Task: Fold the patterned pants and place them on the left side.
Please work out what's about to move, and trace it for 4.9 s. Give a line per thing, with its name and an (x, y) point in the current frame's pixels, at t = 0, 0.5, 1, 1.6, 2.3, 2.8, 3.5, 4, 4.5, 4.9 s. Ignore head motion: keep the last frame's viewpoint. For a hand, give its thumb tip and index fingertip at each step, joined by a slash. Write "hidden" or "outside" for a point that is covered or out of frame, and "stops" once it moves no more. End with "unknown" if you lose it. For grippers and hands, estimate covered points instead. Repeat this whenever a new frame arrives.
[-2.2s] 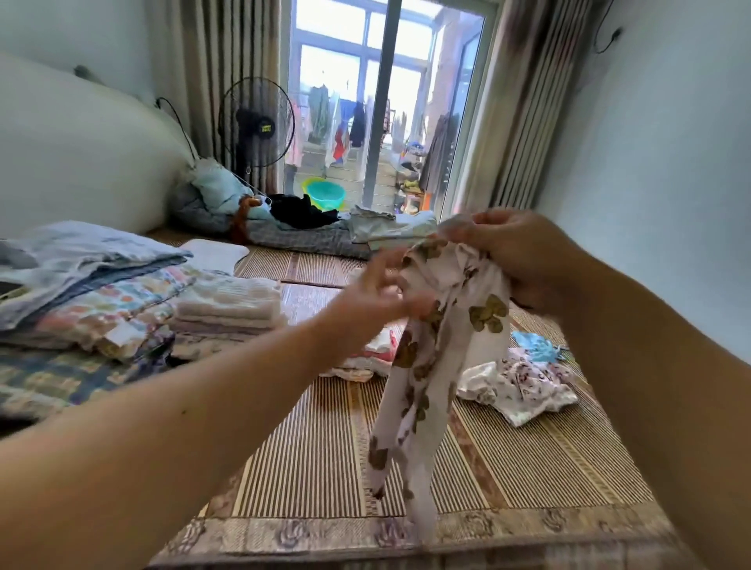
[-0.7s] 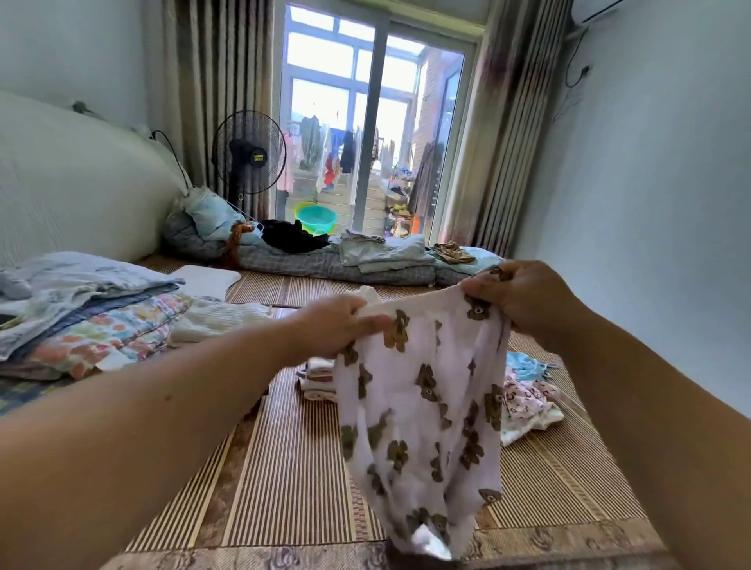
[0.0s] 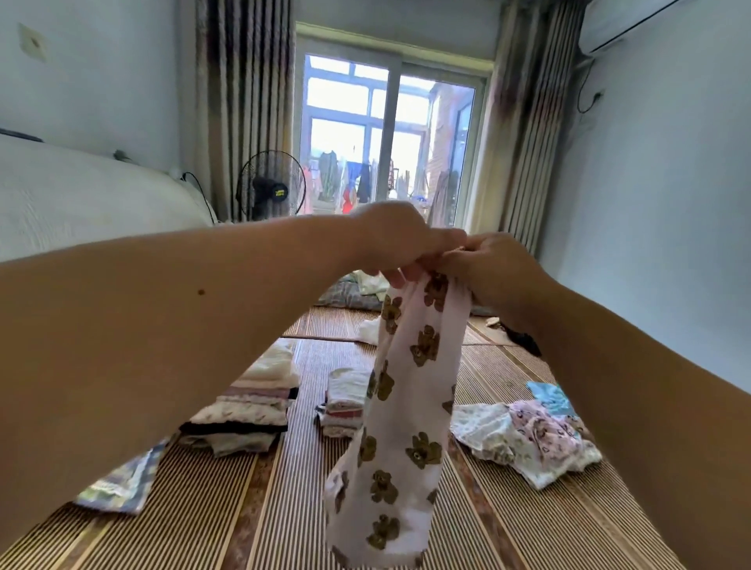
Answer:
white bear-print pants: (405, 417) (458, 432) (454, 348) (534, 368) (524, 371) (487, 395) (486, 332) (467, 519) (462, 548) (457, 547)
left hand: (468, 229)/(429, 269) (443, 298)/(454, 298) (470, 243)/(472, 242) (474, 331)/(463, 342) (440, 398)/(441, 397) (501, 277)/(499, 278) (482, 261)/(471, 272) (427, 537)/(417, 541) (442, 528)/(437, 486) outside/(443, 556)
right hand: (427, 262)/(430, 270) (470, 291)/(461, 285) (490, 262)/(501, 260) (536, 230)/(531, 231) (586, 211)/(564, 206) (517, 252)/(515, 250) (511, 253)/(511, 244) (477, 547)/(473, 544) (502, 530)/(508, 500) outside/(466, 567)

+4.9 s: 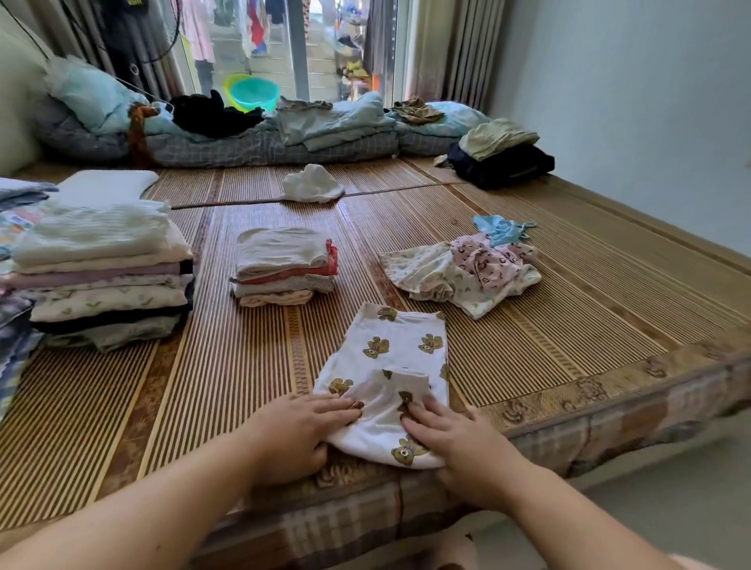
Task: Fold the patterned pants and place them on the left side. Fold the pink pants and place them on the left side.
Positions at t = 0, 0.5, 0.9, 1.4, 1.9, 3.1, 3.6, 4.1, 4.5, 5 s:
white bear-print pants: (390, 388) (368, 415) (363, 382) (371, 387) (308, 247) (276, 245) stops
pink leopard-print pants: (489, 259) (489, 259) (489, 259) (489, 259) (489, 259) (493, 251) (502, 243) (453, 223) (304, 233) (210, 281)
left hand: (337, 440)/(371, 401) (299, 428)/(295, 443) (344, 353)/(313, 340) (352, 391)/(345, 338) (280, 258)/(274, 211) (473, 283)/(495, 260) (488, 249)/(478, 242) (419, 118)/(381, 122) (263, 56)/(190, 76) (198, 108)/(187, 144)
right hand: (432, 456)/(395, 406) (417, 419)/(432, 434) (399, 350)/(421, 347) (395, 378)/(411, 328) (338, 256)/(335, 208) (479, 288)/(487, 272) (505, 235)/(502, 246) (531, 72)/(516, 101) (404, 40)/(394, 62) (243, 79)/(225, 80)

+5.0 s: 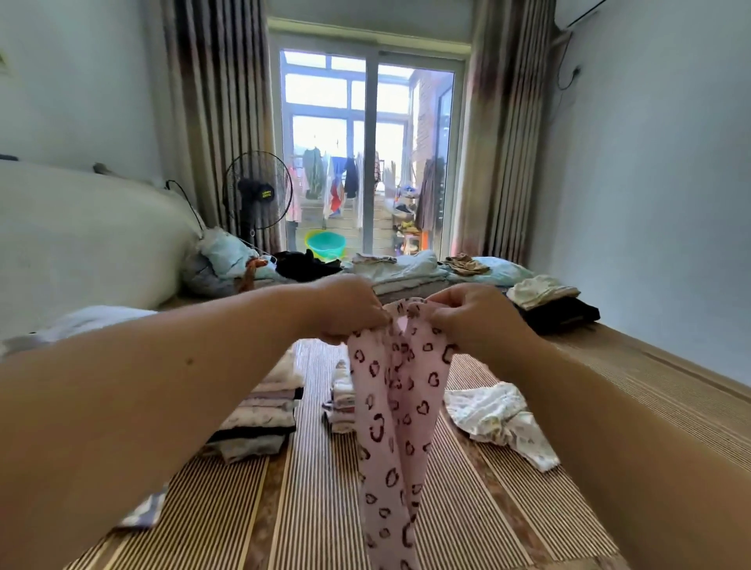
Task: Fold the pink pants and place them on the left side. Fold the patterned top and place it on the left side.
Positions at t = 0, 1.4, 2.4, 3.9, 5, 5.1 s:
pink leopard-print pants: (399, 417) (487, 440) (475, 477) (442, 478) (364, 380) (364, 380)
left hand: (388, 316)/(375, 332) (449, 361)/(427, 366) (453, 476)/(464, 457) (412, 465)/(422, 436) (438, 389)/(441, 359) (477, 413)/(480, 381)
right hand: (423, 310)/(418, 314) (475, 329)/(471, 327) (493, 491)/(498, 490) (464, 464)/(456, 443) (445, 392)/(463, 361) (483, 409)/(501, 377)

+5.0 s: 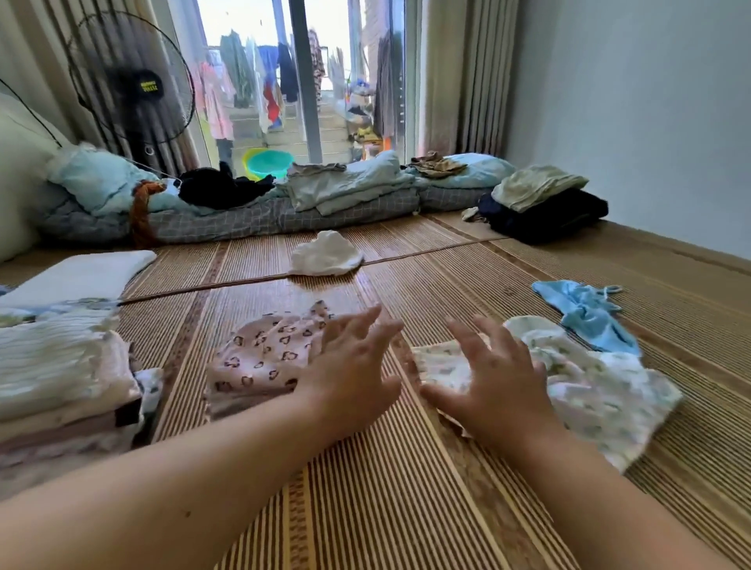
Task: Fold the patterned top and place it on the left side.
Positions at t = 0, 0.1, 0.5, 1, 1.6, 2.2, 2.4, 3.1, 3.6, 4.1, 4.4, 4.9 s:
white floral top: (575, 382) (575, 382) (554, 375) (576, 375) hidden hidden outside hidden hidden hidden hidden hidden
left hand: (403, 371)/(406, 310) (480, 409)/(481, 345) (494, 393)/(509, 374) (435, 252)/(441, 282) unknown
right hand: (417, 378)/(448, 308) (491, 397)/(520, 330) (580, 451)/(571, 410) outside unknown

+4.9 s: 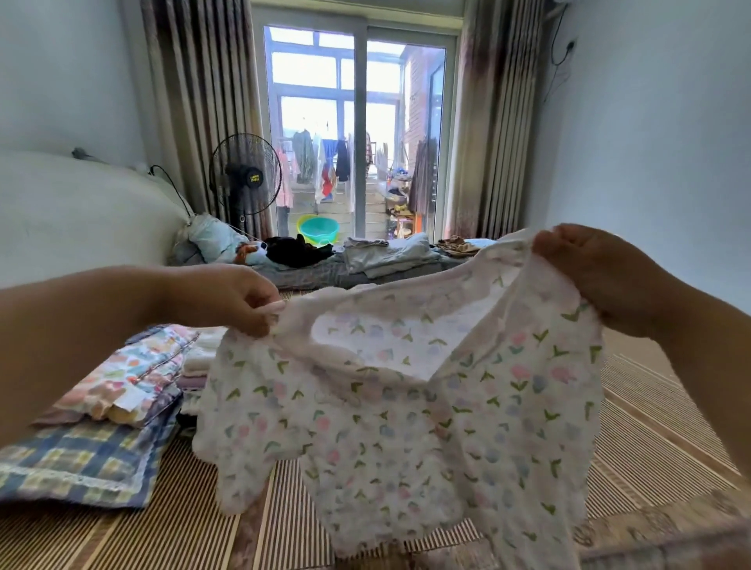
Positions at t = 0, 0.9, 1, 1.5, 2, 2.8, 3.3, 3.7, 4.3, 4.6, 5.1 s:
white floral top: (428, 423) (421, 469) (421, 472) (412, 463) (431, 476) (434, 523) (434, 524) (431, 519) (438, 518) (435, 506) (420, 458)
left hand: (278, 348)/(267, 332) (369, 388)/(357, 401) (369, 390)/(357, 399) (392, 459)/(386, 448) (392, 497)/(389, 453) (307, 452)/(282, 449) (266, 426)/(254, 446) (353, 396)/(341, 387) (376, 437)/(346, 427) (380, 421)/(373, 420) (364, 409)/(356, 409)
right hand: (536, 235)/(525, 264) (460, 384)/(471, 390) (457, 389)/(468, 393) (388, 404)/(390, 411) (448, 421)/(449, 411) (573, 470)/(613, 467) (604, 443)/(621, 450) (510, 404)/(517, 385) (459, 443)/(462, 403) (462, 433)/(459, 425) (474, 409)/(474, 391)

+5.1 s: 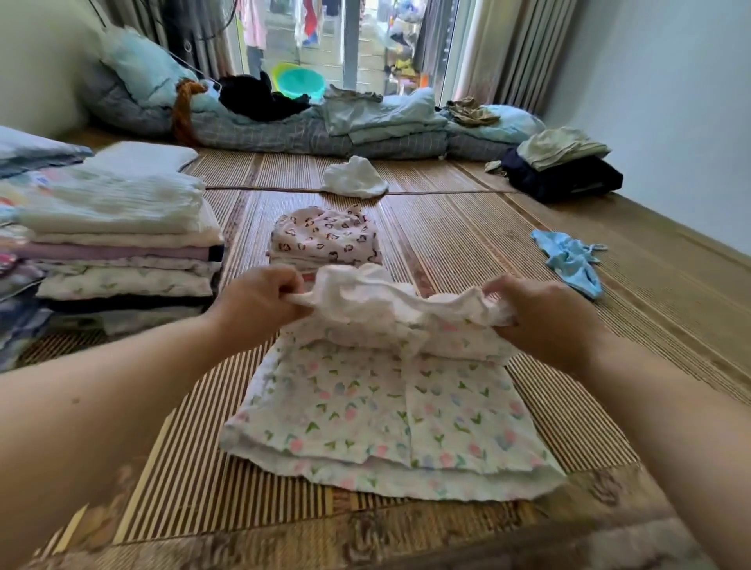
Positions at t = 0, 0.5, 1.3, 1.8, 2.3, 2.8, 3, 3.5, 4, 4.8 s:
white floral top: (393, 382) (393, 431) (392, 438) (410, 419) (402, 444) (368, 391) (364, 399) (369, 412) (347, 381) (293, 156)
left hand: (315, 309)/(301, 308) (237, 455)/(289, 447) (301, 480)/(314, 414) (349, 538)/(374, 462) (334, 528)/(331, 544) (297, 309)/(311, 333) (321, 359)/(289, 343) (339, 381)/(316, 341) (308, 388)/(315, 309) (264, 177)/(266, 130)
right hand: (482, 318)/(486, 292) (482, 456)/(477, 455) (357, 431)/(391, 392) (402, 486)/(393, 404) (489, 560)/(460, 549) (439, 312)/(446, 297) (411, 351)/(435, 335) (395, 391)/(408, 327) (388, 406)/(383, 329) (334, 172)/(331, 130)

